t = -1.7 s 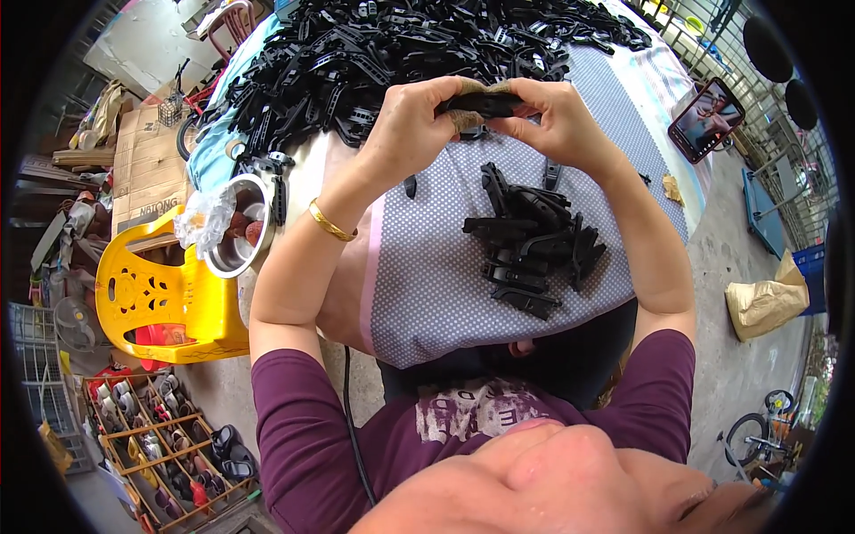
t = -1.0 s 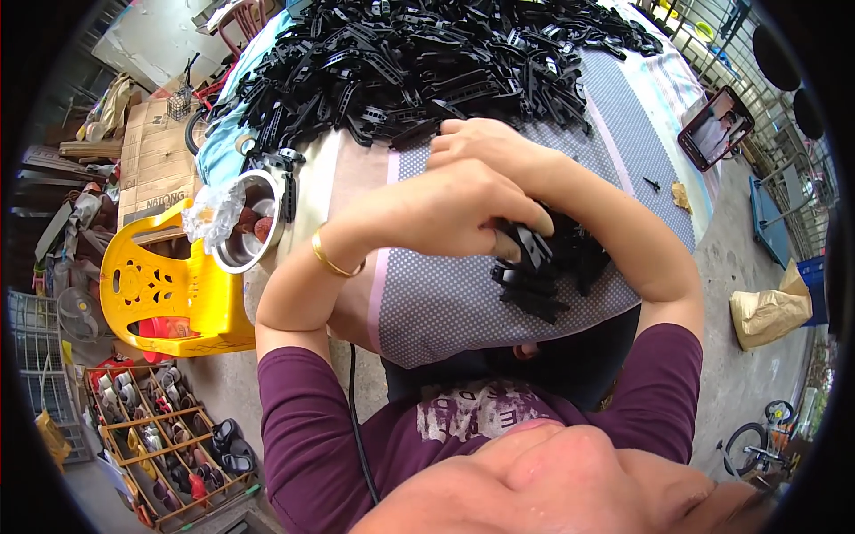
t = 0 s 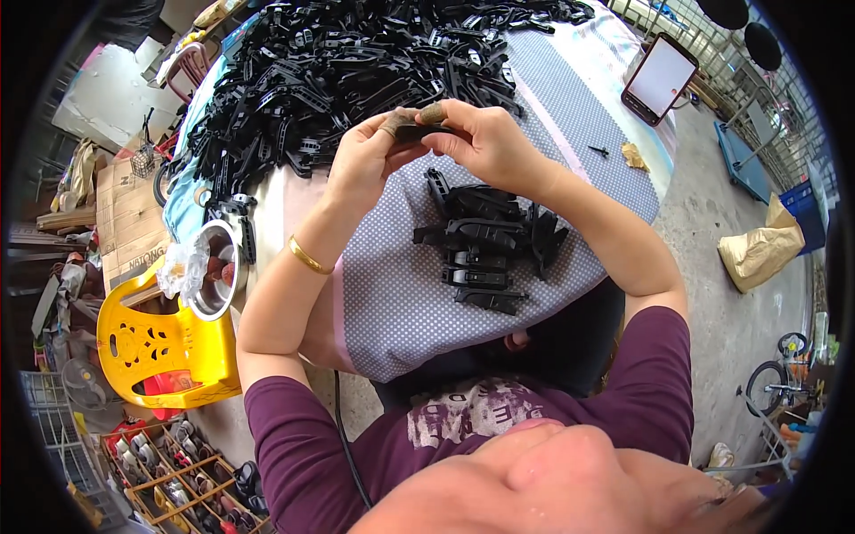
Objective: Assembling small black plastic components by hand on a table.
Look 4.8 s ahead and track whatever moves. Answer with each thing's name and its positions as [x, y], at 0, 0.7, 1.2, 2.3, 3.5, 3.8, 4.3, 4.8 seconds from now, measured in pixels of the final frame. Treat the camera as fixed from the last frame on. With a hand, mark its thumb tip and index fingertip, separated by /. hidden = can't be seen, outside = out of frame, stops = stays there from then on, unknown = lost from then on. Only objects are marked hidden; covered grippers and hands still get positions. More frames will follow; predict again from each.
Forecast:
black plastic clip: [427, 131] [431, 130] [461, 168] [460, 181] [460, 181] hidden hidden hidden
black plastic clip: hidden hidden hidden [414, 94] [438, 109] [484, 169] [459, 183] [459, 183]
left hand: [397, 115]/[413, 110] [435, 142]/[431, 107] [460, 178]/[465, 153] [402, 102]/[416, 84] [425, 119]/[422, 78] [474, 175]/[483, 152] [413, 143]/[430, 117] [423, 129]/[433, 115]
right hand: [429, 141]/[420, 118] [444, 148]/[439, 115] [485, 56]/[478, 49] [439, 66]/[440, 70] [449, 123]/[447, 107] [504, 47]/[508, 55] [487, 67]/[497, 54] [452, 98]/[440, 71]

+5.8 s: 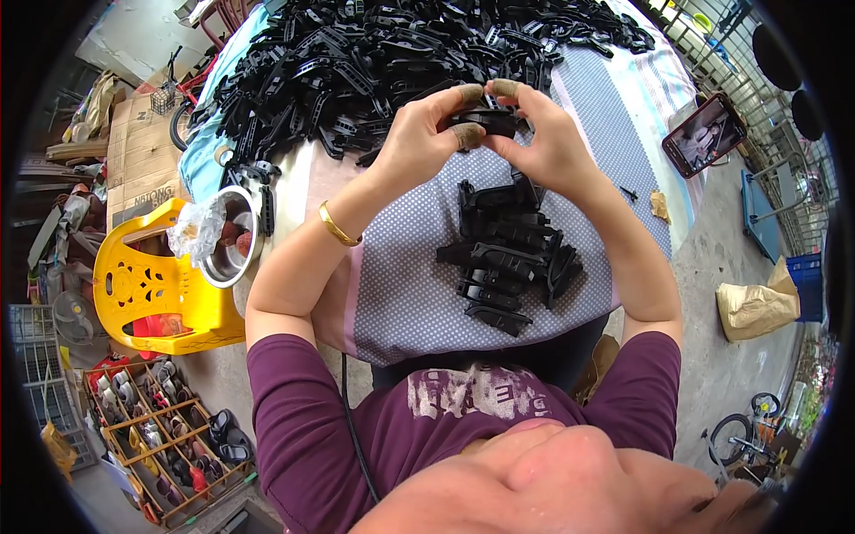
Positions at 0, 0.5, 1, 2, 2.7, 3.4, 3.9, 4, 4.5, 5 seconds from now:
black plastic clip: [486, 121] [498, 147] [504, 195] [504, 195] [504, 195] hidden hidden hidden hidden hidden
black plastic clip: hidden hidden hidden [473, 128] [487, 129] [512, 181] [512, 181] [512, 181] hidden hidden
black plastic clip: hidden hidden hidden hidden hidden hidden [468, 104] [451, 108] [470, 110] [473, 113]
left hand: [480, 128]/[485, 101] [491, 161]/[506, 134] [438, 142]/[456, 129] [472, 138]/[486, 118] [482, 145]/[490, 104] [459, 134]/[470, 109] [458, 109]/[466, 99] [447, 97]/[455, 91] [464, 119]/[472, 97] [470, 118]/[469, 98]
right hand: [494, 139]/[489, 95] [533, 92]/[518, 74] [558, 69]/[554, 58] [490, 134]/[482, 113] [497, 149]/[493, 118] [529, 76]/[532, 61] [522, 69]/[524, 55] [508, 78]/[499, 61] [492, 113]/[476, 107] [488, 127]/[490, 97]

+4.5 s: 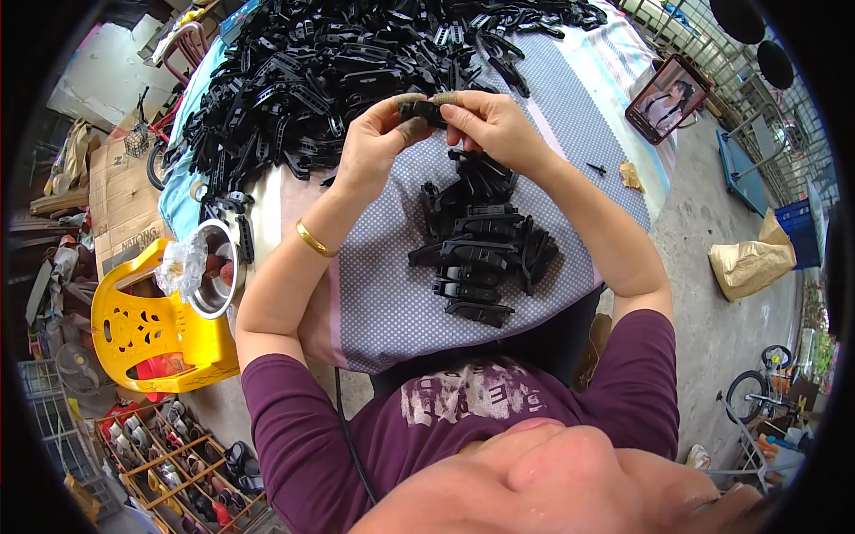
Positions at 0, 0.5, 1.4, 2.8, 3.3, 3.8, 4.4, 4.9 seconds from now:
black plastic clip: [422, 112] [425, 116] [464, 135] hidden hidden hidden hidden hidden
black plastic clip: hidden hidden hidden [407, 98] [413, 93] [422, 104] [428, 106] [469, 188]
left hand: [417, 123]/[423, 100] [422, 121]/[420, 101] [455, 147]/[463, 125] [400, 104]/[400, 88] [399, 102]/[401, 82] [402, 108]/[412, 88] [424, 118]/[423, 83] [461, 211]/[480, 175]
right hand: [442, 112]/[428, 109] [441, 126]/[439, 97] [491, 83]/[493, 73] [421, 79]/[423, 61] [457, 79]/[452, 57] [438, 110]/[436, 89] [434, 134]/[427, 99] [435, 115]/[414, 98]

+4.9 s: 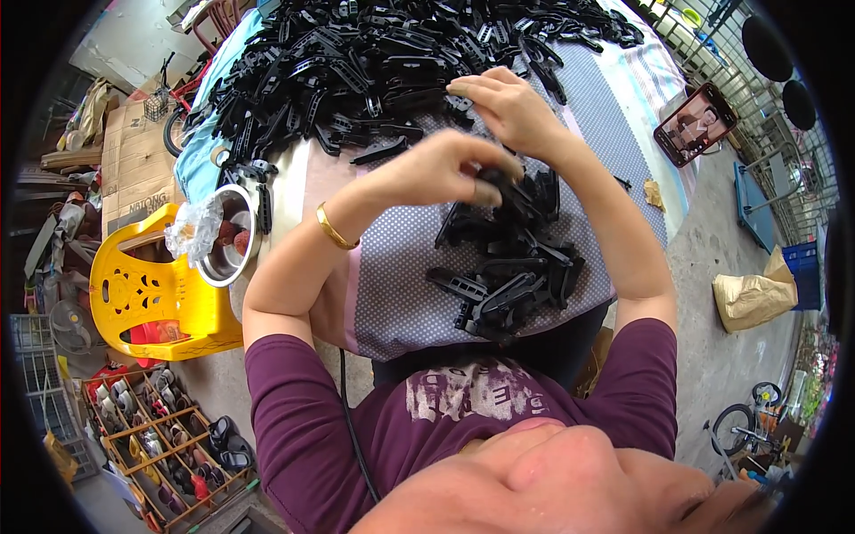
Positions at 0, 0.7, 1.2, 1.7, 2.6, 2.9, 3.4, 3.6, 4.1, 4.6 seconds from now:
black plastic clip: [457, 136] [456, 113] [461, 108] [466, 113] [470, 191] [470, 191] [470, 191] [470, 191] hidden hidden
black plastic clip: hidden hidden hidden hidden [481, 103] [465, 95] [473, 98] [476, 101] [513, 182] [510, 169]
left hand: [493, 206]/[513, 173] [461, 126]/[461, 110] [455, 112]/[459, 89] [458, 123]/[464, 91] [480, 111]/[479, 96] [453, 103]/[457, 84] [469, 108]/[469, 82] [471, 111]/[475, 81] [500, 168]/[500, 160] [452, 94]/[462, 79]
right hand: [473, 110]/[454, 90] [476, 112]/[471, 101] [474, 116]/[474, 89] [477, 129]/[479, 115] [525, 69]/[528, 55] [486, 96]/[489, 82] [480, 117]/[482, 89] [480, 119]/[482, 100] [502, 68]/[496, 59] [472, 59]/[470, 45]

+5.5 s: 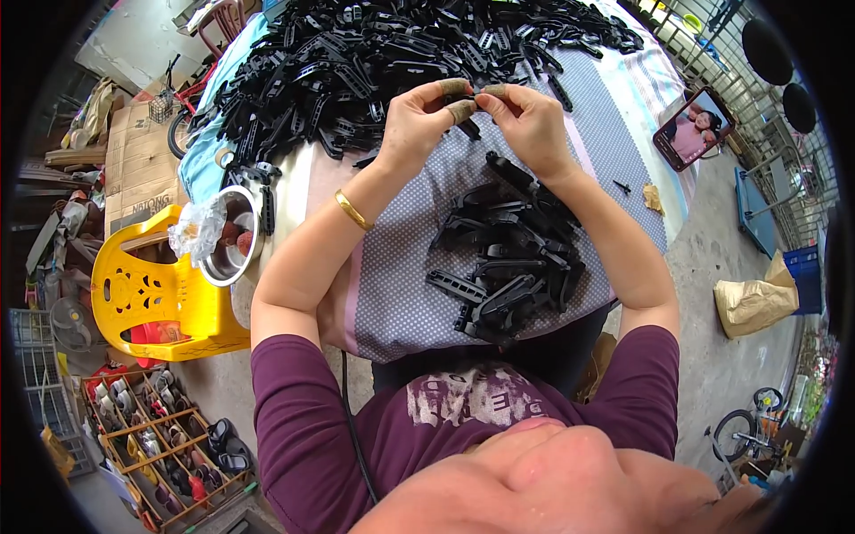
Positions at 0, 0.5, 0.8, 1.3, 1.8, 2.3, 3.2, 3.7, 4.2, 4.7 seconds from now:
black plastic clip: [470, 100] [481, 108] [479, 108] [511, 184] [511, 184] [511, 184] [511, 184] hidden hidden hidden
black plastic clip: hidden hidden hidden [471, 117] [458, 107] [470, 104] [472, 99] [511, 182] [523, 203] [523, 203]
left hand: [468, 110]/[468, 88] [475, 120]/[482, 91] [474, 128]/[480, 83] [468, 119]/[474, 107] [451, 93]/[469, 92] [453, 107]/[459, 83] [466, 105]/[463, 81] [498, 170]/[504, 165] [511, 175]/[530, 165] [515, 187]/[546, 165]
right hand: [482, 101]/[482, 93] [486, 128]/[485, 104] [492, 126]/[492, 110] [511, 136]/[501, 128] [514, 57]/[507, 48] [480, 93]/[472, 98] [479, 119]/[481, 102] [561, 24]/[583, 17] [529, 32]/[543, 21] [510, 69]/[515, 61]

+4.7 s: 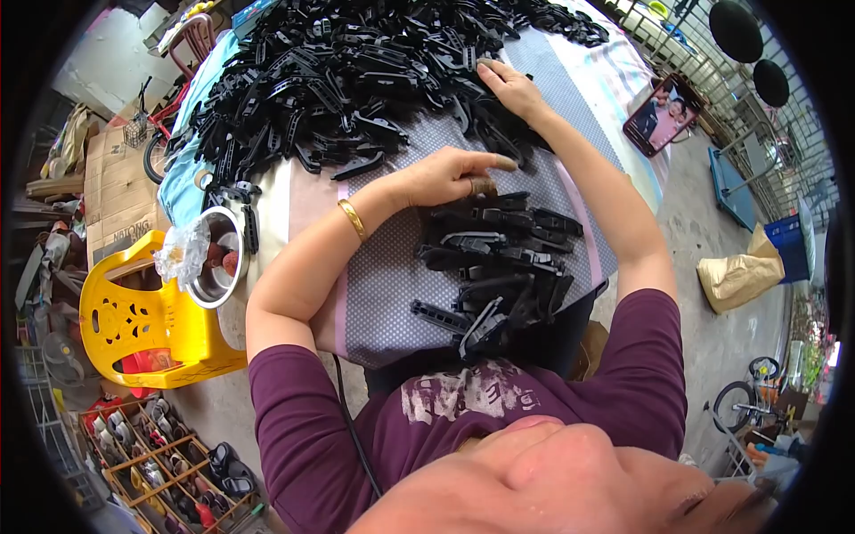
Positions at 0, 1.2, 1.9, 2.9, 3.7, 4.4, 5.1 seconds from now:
black plastic clip: hidden [469, 110] [471, 119] [480, 118] [493, 197] stops
black plastic clip: hidden [445, 172] [445, 172] [445, 172] [459, 139] [475, 128] [494, 118]
left hand: [488, 187]/[517, 163] [457, 112]/[454, 89] [458, 125]/[467, 107] [482, 136]/[485, 108] [456, 159]/[451, 135] [464, 113]/[472, 115] [482, 128]/[487, 96]
right hand: [477, 71]/[481, 63] [497, 121]/[498, 103] [493, 129]/[491, 116] [507, 124]/[501, 111] [520, 120]/[519, 98] [482, 123]/[487, 112] [499, 143]/[499, 116]

